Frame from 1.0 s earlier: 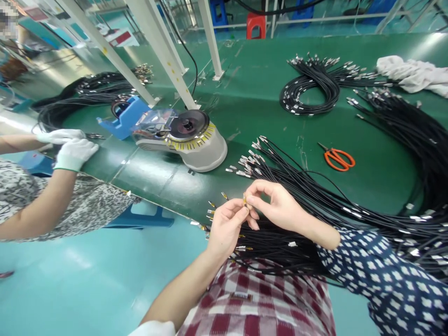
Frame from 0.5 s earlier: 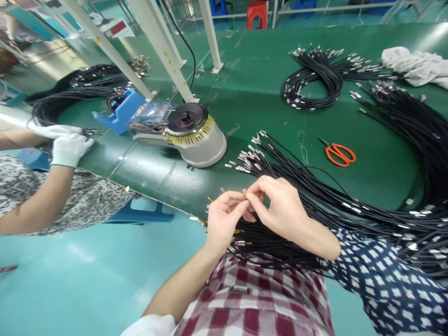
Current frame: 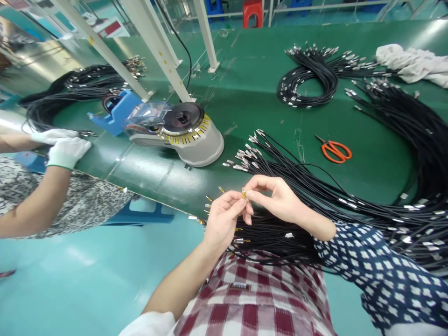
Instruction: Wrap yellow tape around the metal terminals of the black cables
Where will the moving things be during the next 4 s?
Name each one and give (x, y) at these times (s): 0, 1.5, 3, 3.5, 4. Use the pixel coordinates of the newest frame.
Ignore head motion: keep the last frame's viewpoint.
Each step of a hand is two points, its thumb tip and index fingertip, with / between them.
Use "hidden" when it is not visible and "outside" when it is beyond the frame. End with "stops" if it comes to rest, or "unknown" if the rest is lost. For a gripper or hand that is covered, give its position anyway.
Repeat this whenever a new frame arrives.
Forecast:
left hand: (248, 197)/(246, 202) (246, 196)/(246, 200) (228, 200)/(233, 193) (244, 215)/(245, 216) (245, 216)/(246, 220)
right hand: (245, 193)/(247, 197) (256, 178)/(253, 183) unknown

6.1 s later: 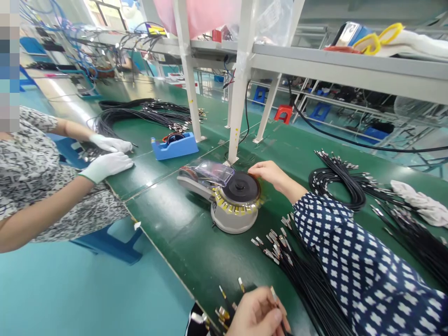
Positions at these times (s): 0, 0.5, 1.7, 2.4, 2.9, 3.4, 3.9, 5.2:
black cable with metal terminal: (276, 298) (275, 300) (281, 320) (282, 326) (287, 315) (281, 316) (295, 334) outside
piece of yellow tape: hidden (255, 176) (301, 298) (317, 315) (319, 330) (313, 310) hidden hidden
piece of yellow tape: hidden (256, 164) (310, 305) (317, 305) (317, 314) (310, 303) hidden outside
left hand: (278, 309)/(274, 309) (281, 311)/(276, 310) (300, 330)/(296, 325) (306, 333)/outside (297, 328)/(289, 328) (291, 328)/(285, 301) outside outside
right hand: (248, 172)/(249, 175) (257, 162)/(255, 166) (347, 306)/(311, 302) outside/(313, 317) (321, 334)/outside (314, 323)/(310, 312) (388, 290)/(391, 268) outside/(349, 327)

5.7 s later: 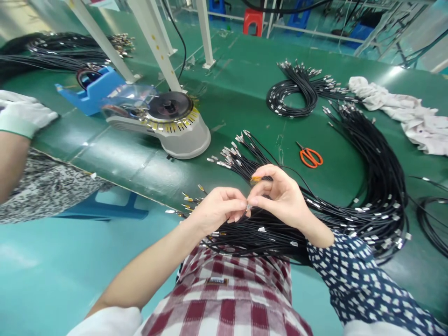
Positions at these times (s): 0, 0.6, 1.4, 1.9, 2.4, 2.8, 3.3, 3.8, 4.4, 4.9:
orange-handled scissors: (309, 156) (308, 156) (318, 164) (317, 206) (313, 210) (307, 223) (317, 243) (315, 245) (316, 250) (315, 241)
black cable with metal terminal: (247, 205) (262, 200) (268, 203) (271, 211) (272, 211) (272, 213) (278, 225) (274, 230) (272, 236) (271, 241)
piece of yellow tape: (256, 179) (319, 143) (327, 149) (312, 176) (310, 176) (298, 194) hidden hidden hidden hidden
left hand: (251, 204)/(244, 209) (262, 201)/(264, 205) (266, 204)/(270, 208) (268, 213)/(273, 216) (269, 213)/(273, 216) (269, 215)/(275, 217) (275, 226)/(280, 228) (274, 229)/(275, 235) (273, 235)/(275, 240) (271, 240)/(273, 244)
right hand: (250, 202)/(256, 178) (311, 152)/(315, 145) (323, 167)/(325, 152) (319, 221)/(313, 176) (318, 226)/(310, 176) (296, 242)/(295, 192) (323, 254)/(294, 216) (311, 251)/(291, 223) (310, 254)/(286, 224) unknown

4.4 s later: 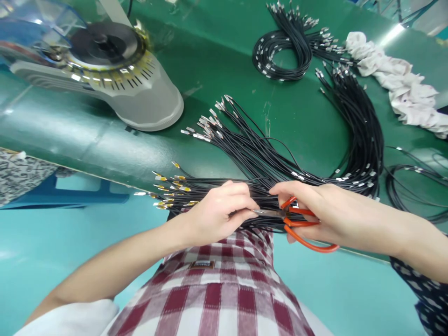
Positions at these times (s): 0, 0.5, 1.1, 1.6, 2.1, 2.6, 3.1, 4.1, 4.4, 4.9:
orange-handled scissors: (299, 220) (298, 213) (298, 203) (298, 128) (305, 130) (310, 130) (303, 128) stops
black cable with metal terminal: (255, 211) (254, 217) (247, 208) (233, 189) (215, 163) (206, 154) (196, 154) (192, 160) stops
left hand: (256, 210)/(258, 215) (254, 216)/(256, 219) (244, 207)/(249, 208) (234, 190)/(236, 193) (210, 165)/(221, 163) (209, 155)/(221, 164) (194, 147)/(213, 161) (193, 163)/(200, 149) stops

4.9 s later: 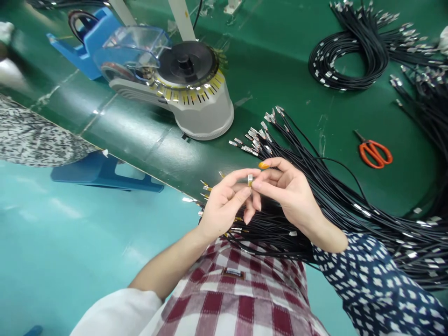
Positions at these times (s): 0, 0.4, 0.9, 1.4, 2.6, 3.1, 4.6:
piece of yellow tape: (263, 166) (264, 167) (269, 167) (270, 167) (277, 166) (265, 160) (280, 202)
left hand: (251, 188)/(259, 174) (253, 188)/(260, 175) (257, 188)/(251, 177) (256, 190)/(250, 198) (260, 192)/(253, 197) (253, 190)/(254, 199) (253, 188)/(254, 183)
right hand: (254, 184)/(263, 168) (253, 185)/(263, 170) (257, 182)/(267, 169) (257, 184)/(269, 168) (255, 185)/(273, 168) (250, 184)/(266, 162) (277, 207)/(278, 198)

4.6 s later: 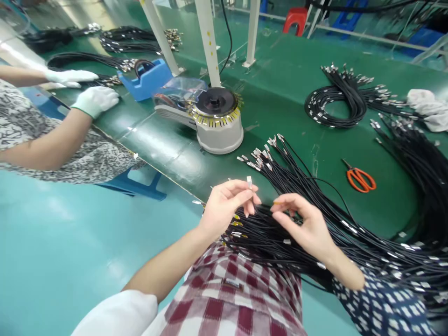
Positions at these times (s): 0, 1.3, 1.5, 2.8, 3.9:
black cable with metal terminal: (250, 186) (254, 201) (253, 200) (251, 197) (254, 203)
piece of yellow tape: (276, 207) (254, 203) (254, 202) (251, 197) (253, 202)
left hand: (255, 190)/(256, 188) (257, 207)/(258, 193) (257, 207)/(259, 193) (253, 203)/(250, 204) (259, 207)/(258, 211)
right hand: (273, 211)/(275, 204) (254, 201)/(257, 206) (254, 200)/(257, 206) (253, 195)/(254, 201) (254, 202)/(254, 200)

